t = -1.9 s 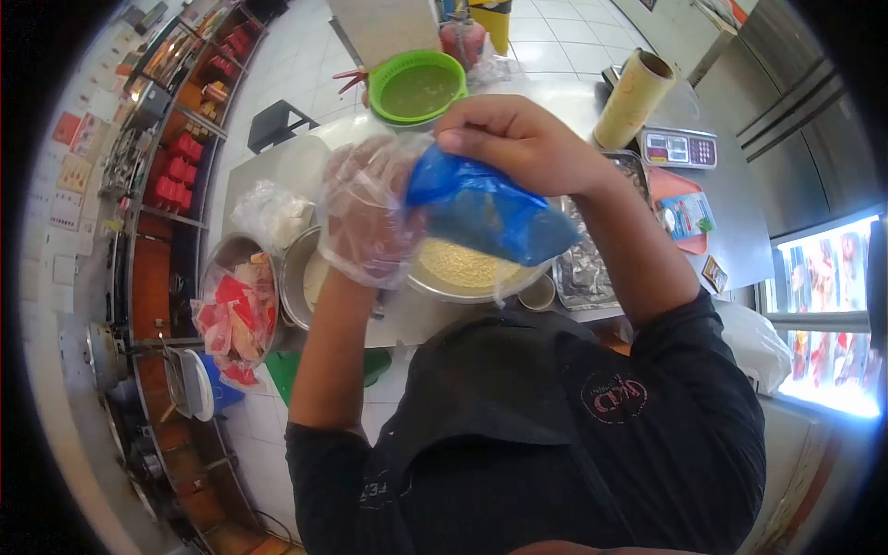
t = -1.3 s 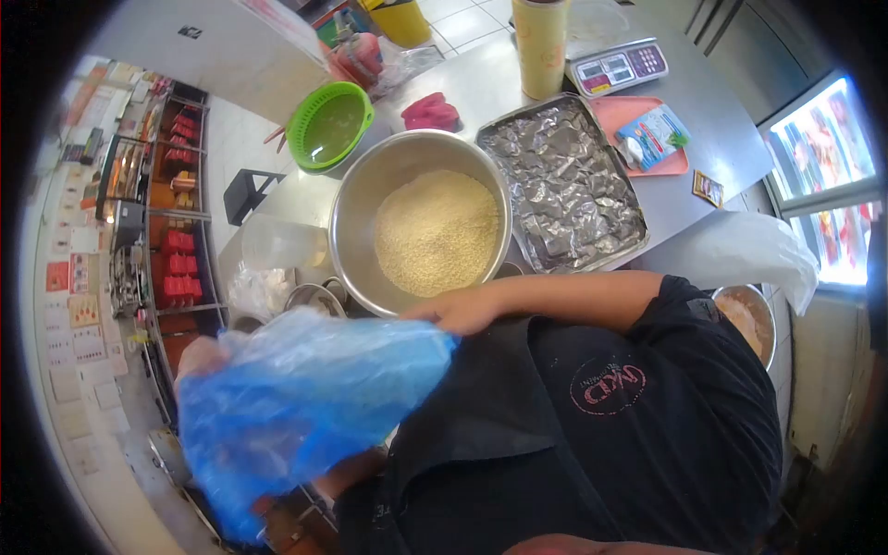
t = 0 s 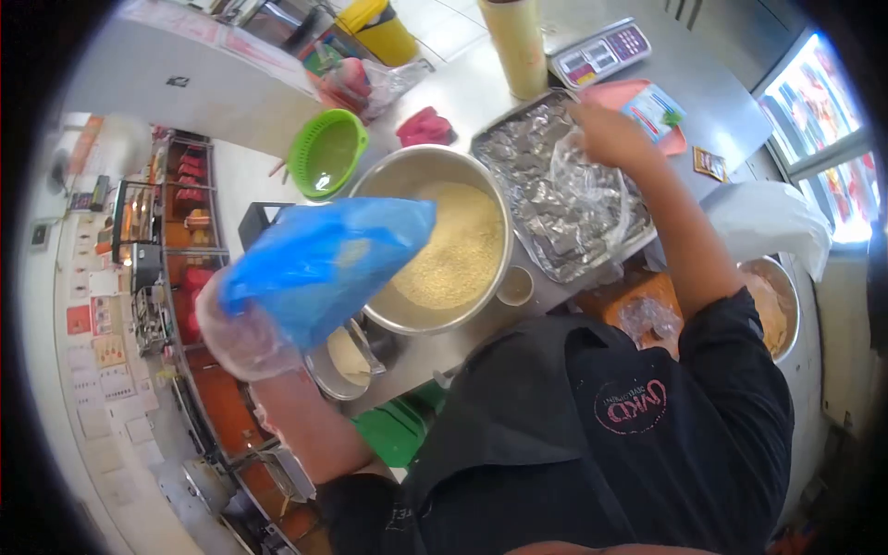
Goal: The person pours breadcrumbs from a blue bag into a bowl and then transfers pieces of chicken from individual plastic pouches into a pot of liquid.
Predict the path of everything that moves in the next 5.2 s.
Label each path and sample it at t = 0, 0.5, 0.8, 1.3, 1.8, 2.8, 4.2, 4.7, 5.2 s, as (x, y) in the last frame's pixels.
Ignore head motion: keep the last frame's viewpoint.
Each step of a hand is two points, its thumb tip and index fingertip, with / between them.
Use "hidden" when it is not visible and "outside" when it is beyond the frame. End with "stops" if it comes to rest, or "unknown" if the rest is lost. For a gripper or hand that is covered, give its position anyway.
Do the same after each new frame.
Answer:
blue plastic bag: (326, 261) (368, 265) (361, 230) (366, 215) (348, 227) (373, 235) (360, 237) (346, 228) (336, 242)
clear plastic bag: (590, 187) (568, 168) stops
left hand: (247, 293)/(224, 275) (271, 247)/(260, 231) (285, 270)/(284, 247) (341, 295)/(344, 278) (328, 299)/(353, 267) (326, 227)/(331, 212) (346, 232)/(309, 209) (320, 216)/(319, 206) (277, 278)/(287, 268)
right hand: (570, 137)/(570, 108) (407, 194)/(386, 240) (421, 185)/(394, 162) (370, 163)/(338, 145) (340, 183)/(309, 182) (459, 233)/(451, 235) (332, 235)/(333, 208) (425, 190)/(419, 158) (368, 156)/(365, 159)

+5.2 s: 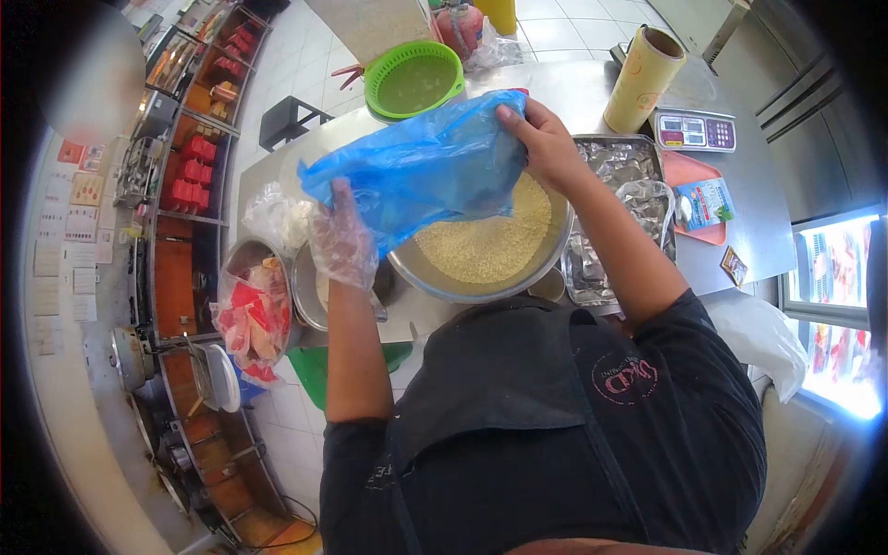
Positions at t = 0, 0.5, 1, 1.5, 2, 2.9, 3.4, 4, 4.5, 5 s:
blue plastic bag: (423, 169) (444, 173) (440, 167) (437, 198) (419, 233) (479, 242) (505, 233) (491, 224) (471, 197) (501, 212)
left hand: (341, 175)/(349, 170) (417, 163)/(401, 137) (400, 138)/(393, 132) (363, 134)/(350, 138) (358, 192)/(349, 198) (409, 259)/(404, 255) (459, 296)/(457, 280) (443, 284)/(449, 296) (452, 268)/(446, 246) (441, 202)/(446, 206)
right hand: (502, 107)/(489, 107) (425, 151)/(426, 141) (518, 197)/(521, 192) (538, 136)/(517, 144) (476, 261)/(480, 236) (533, 132)/(511, 118) (536, 131)/(518, 119) (526, 94)/(509, 84) (500, 122)/(497, 126) (545, 143)/(556, 149)

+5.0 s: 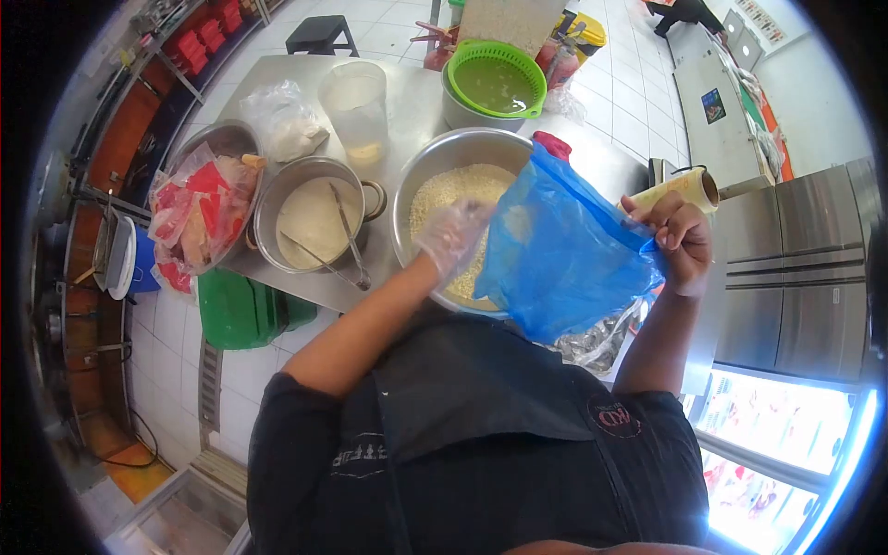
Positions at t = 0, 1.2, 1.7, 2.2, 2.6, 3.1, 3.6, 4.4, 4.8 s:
blue plastic bag: (566, 253) (561, 210) (591, 190) (561, 184) (480, 252) (306, 329) (214, 384) (219, 394) (217, 333)
left hand: (496, 208)/(485, 211) (497, 172)/(495, 163) (516, 122)/(520, 126) (508, 95)/(537, 102) (433, 276)/(425, 247) (289, 359)/(286, 339) (206, 406)/(207, 407) (209, 410)/(208, 409) (199, 341)/(200, 339)
right hand: (660, 233)/(667, 243) (677, 199)/(680, 198) (713, 224)/(718, 224) (552, 252)/(592, 210) (455, 294)/(461, 255) (313, 390)/(289, 362) (347, 373)/(346, 357) (274, 329)/(276, 317) (324, 397)/(335, 388)

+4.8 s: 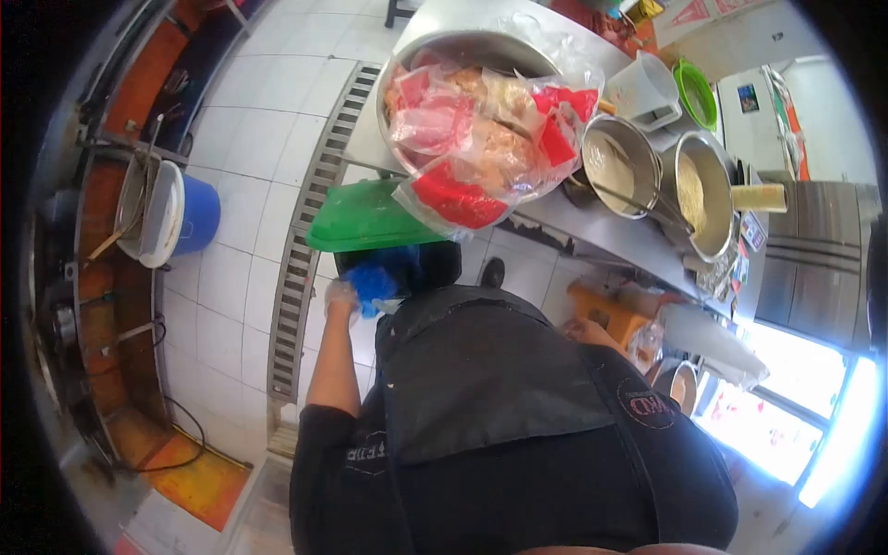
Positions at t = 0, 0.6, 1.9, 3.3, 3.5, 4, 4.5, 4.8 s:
blue plastic bag: (372, 284) (409, 260) (463, 267) stops
paper cup: hidden hidden (638, 269) (797, 418) (797, 425) (797, 417) (795, 430) (795, 433)
left hand: (353, 299)/(350, 295) (380, 272)/(382, 268) (454, 337)/(451, 334) (492, 295)/(491, 294) (494, 294)/(493, 293) (499, 289)/(498, 288) (504, 285)/(503, 284) (507, 282)/(505, 281)
right hand: (565, 334)/(565, 324) (579, 359)/(582, 351) (645, 290)/(656, 268) (807, 433)/(820, 424) (808, 433)/(822, 423) (806, 429)/(820, 419) (807, 432)/(823, 422) (805, 436)/(822, 427)

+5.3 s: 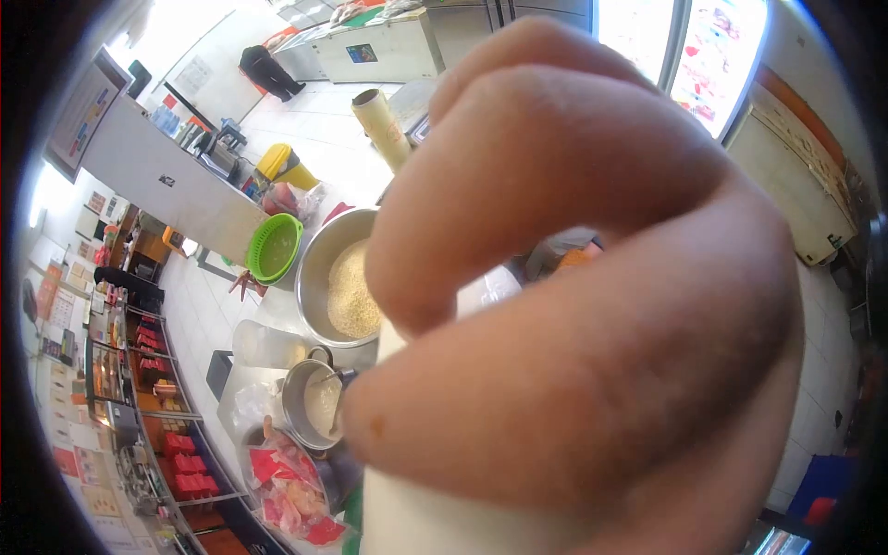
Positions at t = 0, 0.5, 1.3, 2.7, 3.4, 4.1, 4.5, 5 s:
paper cup: (451, 506) (446, 327) (341, 213) (330, 216) stops
clear plastic glove: hidden hidden hidden hidden (299, 498) (299, 508) (301, 514) (292, 516)
left hand: (424, 478)/(427, 474) (436, 510)/(438, 506) (458, 523)/(459, 519) (418, 502)/(422, 502) (305, 481)/(286, 463) (321, 494)/(293, 473) (309, 494)/(294, 476) (274, 508)/(306, 483)
right hand: (474, 502)/(380, 427) (455, 352)/(409, 303) (336, 229)/(335, 189) (335, 192)/(332, 169) (293, 479)/(309, 472) (311, 503)/(320, 494) (302, 500)/(311, 493) (285, 501)/(293, 492)

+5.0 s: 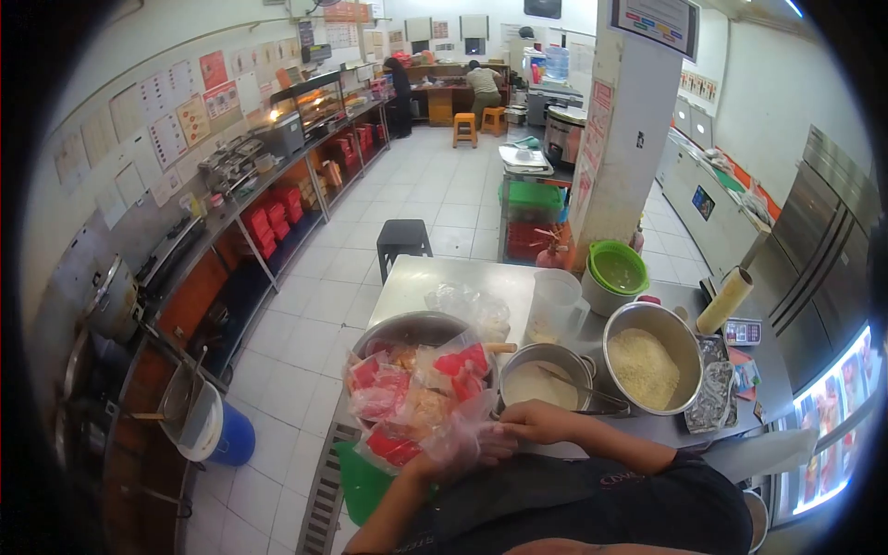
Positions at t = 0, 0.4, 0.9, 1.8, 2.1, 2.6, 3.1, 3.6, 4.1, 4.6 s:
clear plastic glove: (462, 436) (450, 428) (459, 428) (422, 428) (430, 433) (439, 444) (452, 421) (479, 401) (463, 406) (455, 378)
left hand: (470, 416)/(506, 430) (433, 405)/(489, 401) (446, 403)/(495, 391) (392, 407)/(447, 387) (398, 413)/(448, 393) (410, 423)/(443, 415) (430, 424)/(457, 407) (437, 448)/(432, 420) (457, 422)/(450, 410) (479, 409)/(467, 384)
right hand: (501, 428)/(507, 428) (502, 399)/(504, 403) (511, 406)/(529, 424) (491, 413)/(491, 425) (480, 434)/(484, 438) (523, 373)/(528, 386) (483, 399)/(479, 411) (500, 379)/(490, 388) (514, 373)/(515, 356) (494, 414)/(487, 398)

